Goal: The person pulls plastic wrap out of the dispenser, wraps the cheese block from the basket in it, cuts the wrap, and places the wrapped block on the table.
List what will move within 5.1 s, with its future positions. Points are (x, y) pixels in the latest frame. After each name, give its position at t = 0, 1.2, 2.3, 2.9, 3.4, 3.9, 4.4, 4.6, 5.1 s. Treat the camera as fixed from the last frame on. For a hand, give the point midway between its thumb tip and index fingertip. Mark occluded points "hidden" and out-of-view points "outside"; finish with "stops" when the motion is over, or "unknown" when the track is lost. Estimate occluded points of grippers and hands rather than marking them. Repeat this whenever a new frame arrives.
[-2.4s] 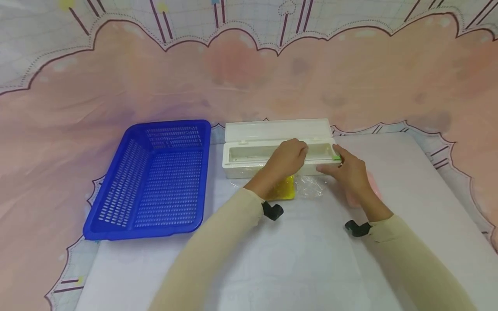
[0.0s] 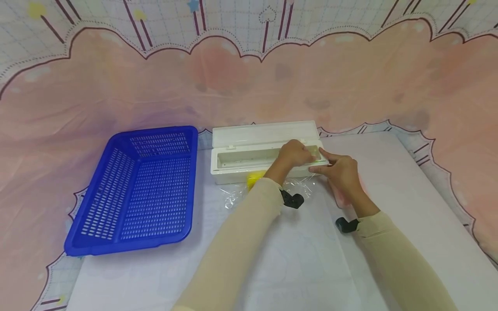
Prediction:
left hand: (305, 159) (297, 159) (291, 160) (284, 162) (271, 163) (265, 163) (263, 163) (262, 164) (257, 163)

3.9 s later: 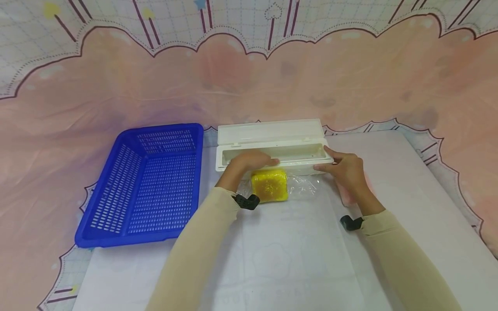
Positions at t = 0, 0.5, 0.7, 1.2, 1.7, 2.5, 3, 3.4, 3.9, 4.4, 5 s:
left hand: (269, 160) (267, 161) (266, 161) (262, 160) (258, 156) (238, 153) (233, 154) (231, 155) (228, 157) (220, 158) (215, 158)

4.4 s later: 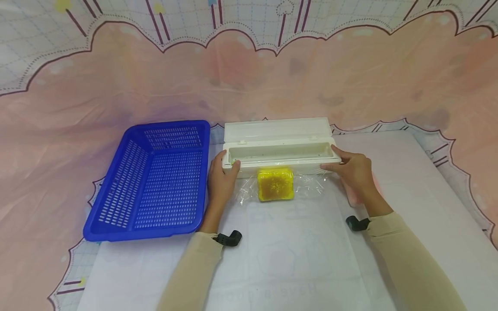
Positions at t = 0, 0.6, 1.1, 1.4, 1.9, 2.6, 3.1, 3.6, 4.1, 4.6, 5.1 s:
yellow cheese block in clear plastic wrap: (275, 184) (275, 184) (275, 184) (276, 183) (277, 186) (275, 191) (272, 214) (278, 227) stops
left hand: (226, 155) (221, 155) (226, 156) (253, 173) (260, 177) (255, 181) (254, 202) (252, 202) (254, 209) (259, 210) (262, 218)
right hand: (322, 155) (322, 155) (324, 154) (310, 159) (282, 177) (280, 181) (278, 201) (287, 203) (289, 206) (280, 206) (282, 205)

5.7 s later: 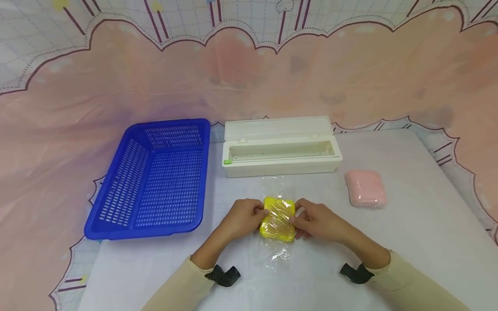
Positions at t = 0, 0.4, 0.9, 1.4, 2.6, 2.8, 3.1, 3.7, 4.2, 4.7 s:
yellow cheese block in clear plastic wrap: (278, 219) (274, 208) (274, 207) (273, 206) (275, 214) stops
left hand: (262, 215) (258, 204) (254, 206) (253, 219) (267, 223) (265, 218) (264, 220) (255, 228) (259, 227) (265, 227)
right hand: (285, 219) (280, 207) (281, 204) (283, 210) (278, 223) (278, 219) (277, 215) (276, 237) (273, 232) (274, 231)

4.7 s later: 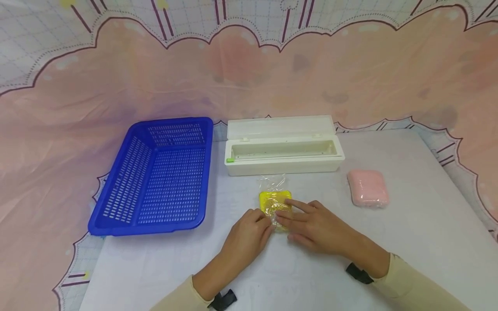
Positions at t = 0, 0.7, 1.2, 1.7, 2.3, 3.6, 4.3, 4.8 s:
yellow cheese block in clear plastic wrap: (275, 211) (277, 210) (277, 208) (274, 205) (273, 205) (272, 200) stops
left hand: (267, 226) (272, 226) (265, 222) (266, 219) (267, 216) (263, 213) (256, 207) (260, 216)
right hand: (276, 229) (286, 215) (292, 212) (295, 209) (296, 208) (295, 212) (290, 211) (277, 220)

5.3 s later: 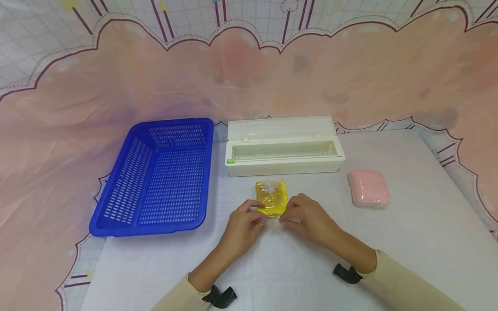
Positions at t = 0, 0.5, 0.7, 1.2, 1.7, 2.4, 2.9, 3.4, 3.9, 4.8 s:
yellow cheese block in clear plastic wrap: (272, 199) (276, 206) (276, 206) (275, 207) (275, 206) (276, 220) (277, 222) (295, 210) (324, 191) hidden
left hand: (262, 222) (262, 214) (262, 208) (263, 214) (259, 218) (262, 214) (264, 211) (279, 204) (308, 191) unknown
right hand: (277, 224) (274, 219) (274, 214) (275, 216) (278, 220) (279, 215) (280, 209) (298, 202) (330, 185) unknown

